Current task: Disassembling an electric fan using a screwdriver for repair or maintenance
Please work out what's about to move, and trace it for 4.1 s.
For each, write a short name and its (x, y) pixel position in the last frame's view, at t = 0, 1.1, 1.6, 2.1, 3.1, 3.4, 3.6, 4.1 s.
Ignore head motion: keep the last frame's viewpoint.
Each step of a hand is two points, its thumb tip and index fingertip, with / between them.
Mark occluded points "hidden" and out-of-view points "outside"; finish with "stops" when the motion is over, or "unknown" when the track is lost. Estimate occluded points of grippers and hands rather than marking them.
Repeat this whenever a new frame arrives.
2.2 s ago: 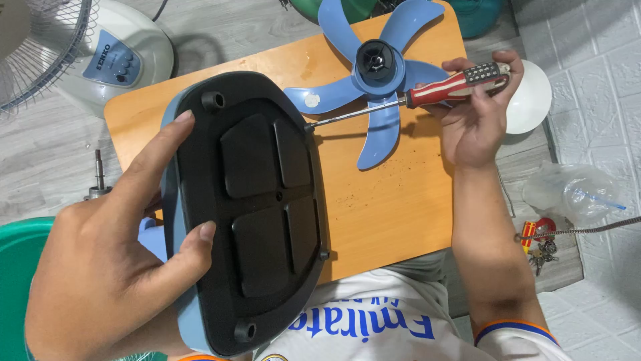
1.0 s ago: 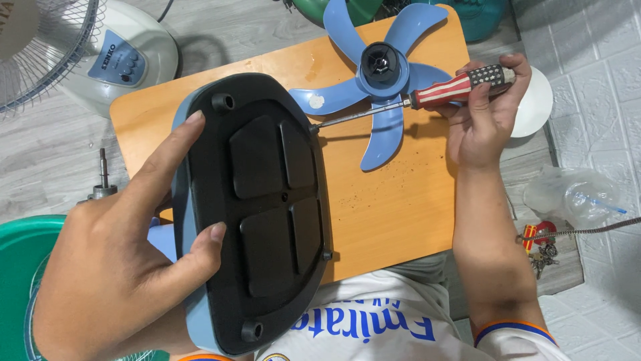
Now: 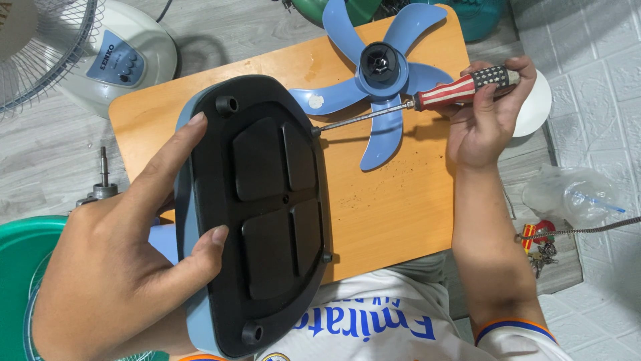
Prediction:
left hand: (209, 241)/(191, 122) (212, 243)/(197, 122) (208, 247)/(194, 128) (212, 242)/(197, 124) (215, 238)/(196, 122) (217, 244)/(197, 125) (218, 243)/(199, 121) (220, 242)/(162, 107)
right hand: (491, 85)/(517, 61) (492, 86)/(517, 66) (474, 90)/(518, 52) (489, 89)/(527, 50) (509, 92)/(498, 67) (488, 104)/(496, 79) (493, 109)/(511, 56) (484, 101)/(494, 59)

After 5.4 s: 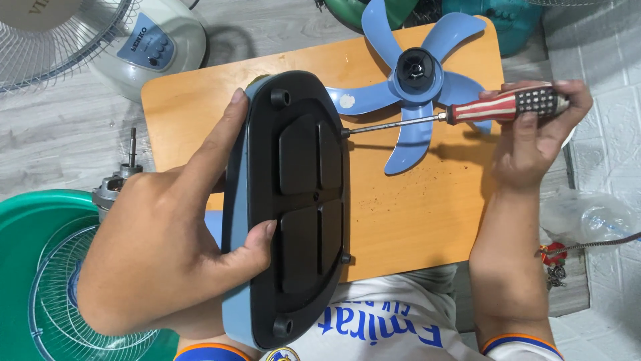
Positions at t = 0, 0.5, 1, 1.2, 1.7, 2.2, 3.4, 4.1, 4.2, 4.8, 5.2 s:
blue fan body with base and exposed motor: (283, 209) (285, 211) (286, 215) (286, 215) (288, 214) (288, 213) (290, 214) (293, 212) (293, 213) (301, 215) (296, 229)
screwdriver with stars-and-stripes handle: (456, 114) (457, 113) (454, 118) (454, 121) (453, 112) (455, 116) (457, 117) (460, 172) (455, 202) (373, 205) (353, 201)
left hand: (254, 230)/(230, 91) (258, 232)/(231, 97) (266, 240)/(236, 103) (267, 236)/(241, 103) (265, 235)/(240, 100) (266, 235)/(240, 100) (264, 237)/(236, 102) (264, 228)/(234, 99) (266, 230)/(235, 99) (254, 234)/(229, 107) (260, 241)/(233, 115)
right hand: (526, 112)/(561, 87) (525, 114)/(558, 65) (519, 90)/(527, 88) (520, 91)/(526, 95) (523, 98)/(542, 72) (521, 88)/(533, 85) (527, 91)/(546, 87) (520, 203)/(581, 187) (503, 246)/(562, 248) (375, 256)/(371, 254) (392, 294)/(399, 286)

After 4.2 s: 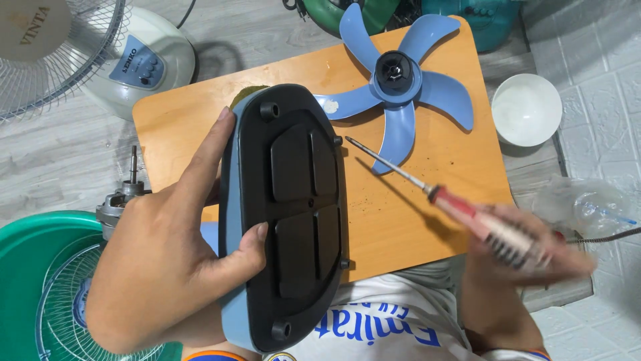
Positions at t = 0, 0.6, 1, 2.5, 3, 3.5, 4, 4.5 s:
blue fan body with base and exposed motor: (280, 217) (290, 219) (286, 233) hidden hidden (249, 213) (251, 215) (250, 234)
screwdriver with stars-and-stripes handle: (443, 199) (361, 205) (346, 204) stops
left hand: (255, 234)/(219, 111) (245, 239)/(215, 119) (252, 246)/(219, 126) unknown
right hand: (489, 238)/(545, 236) (370, 256)/(366, 255) (390, 293)/(395, 284) (454, 265)/(489, 243) (458, 255)/(481, 240) (462, 243)/(488, 234) (445, 254)/(452, 251) (380, 138)/(391, 116)

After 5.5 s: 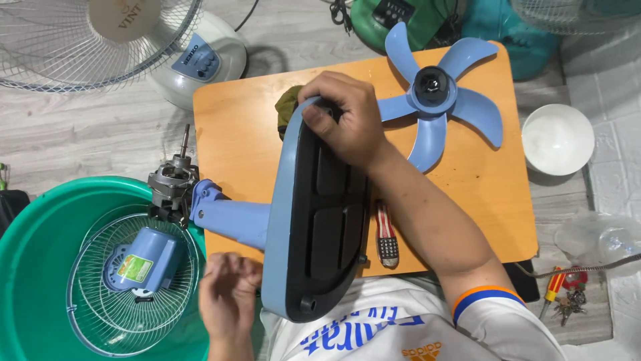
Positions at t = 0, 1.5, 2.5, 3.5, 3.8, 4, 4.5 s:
blue fan body with base and exposed motor: (285, 216) (239, 254) (215, 252) (219, 268) (224, 266) (224, 266) (237, 259)
left hand: (217, 268)/(225, 264) (117, 298)/(58, 233) (179, 286)/(67, 249) (235, 286)/(200, 259) (245, 280)/(224, 255) (245, 282)/(226, 254) (258, 270)/(238, 243)
right hand: (298, 112)/(303, 110) (335, 123)/(305, 128) (285, 149)/(284, 112) (268, 190)/(242, 178) (272, 194)/(251, 171) (276, 197)/(249, 191) (306, 199)/(262, 193)

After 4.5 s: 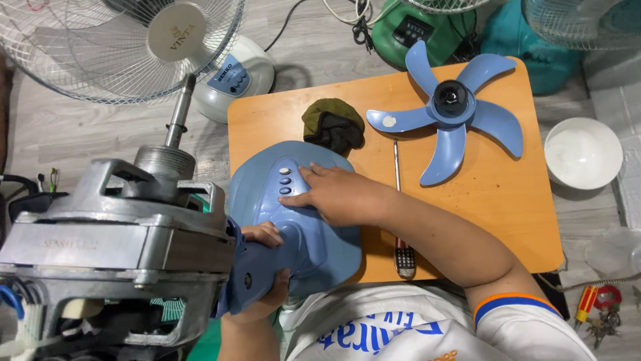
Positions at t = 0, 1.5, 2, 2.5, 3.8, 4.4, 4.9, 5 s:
blue fan body with base and exposed motor: (262, 256) (264, 242) (275, 252) (263, 252) (279, 229) (275, 224) (284, 230) (286, 225)
screwdriver with stars-and-stripes handle: (400, 196) (400, 196) (400, 196) (400, 196) (400, 196) (404, 220) (420, 219) (453, 211)
olive green and black rag: (334, 125) (334, 125) (334, 125) (334, 125) (344, 132) (349, 127) stops
left hand: (281, 268)/(264, 241) (283, 231)/(241, 218) (292, 287)/(245, 192) (294, 271)/(240, 198) (312, 225)/(265, 193) (304, 218)/(245, 187) (325, 221)/(276, 195) (324, 222)/(264, 192)
right hand: (326, 204)/(284, 199) outside unknown

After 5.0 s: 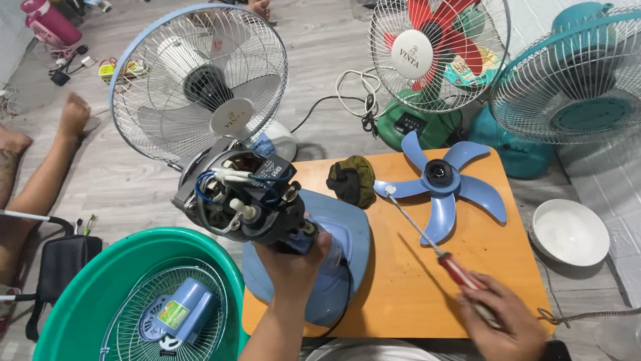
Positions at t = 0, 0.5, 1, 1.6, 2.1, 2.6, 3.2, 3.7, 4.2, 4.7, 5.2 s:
blue fan body with base and exposed motor: (295, 239) (309, 241) (314, 217) (321, 214) (289, 234) (281, 234) (248, 238) (248, 242) (257, 256) (253, 261) (282, 248)
screwdriver with stars-and-stripes handle: (445, 258) (467, 184) (488, 259) (438, 244) (479, 200) (488, 178) (522, 169) (488, 126) (421, 200) (441, 300) (422, 299)
left hand: (325, 238)/(282, 211) (319, 267)/(185, 216) (294, 225)/(232, 178) (285, 221)/(210, 147) (331, 257)/(247, 240) (305, 242)/(272, 200) (277, 268)/(288, 221) (288, 266)/(291, 227) (304, 268)/(306, 234) (315, 266)/(307, 229) (353, 254)/(371, 204)
right hand: (456, 306)/(471, 294) (553, 260)/(624, 234) (581, 289)/(567, 246) (529, 252)/(535, 221) (621, 224)/(599, 193) (617, 198)/(594, 166) (640, 195)/(618, 160) (538, 194)/(587, 182) (462, 249)/(487, 214) (471, 327)/(487, 313) (445, 319)/(454, 323)

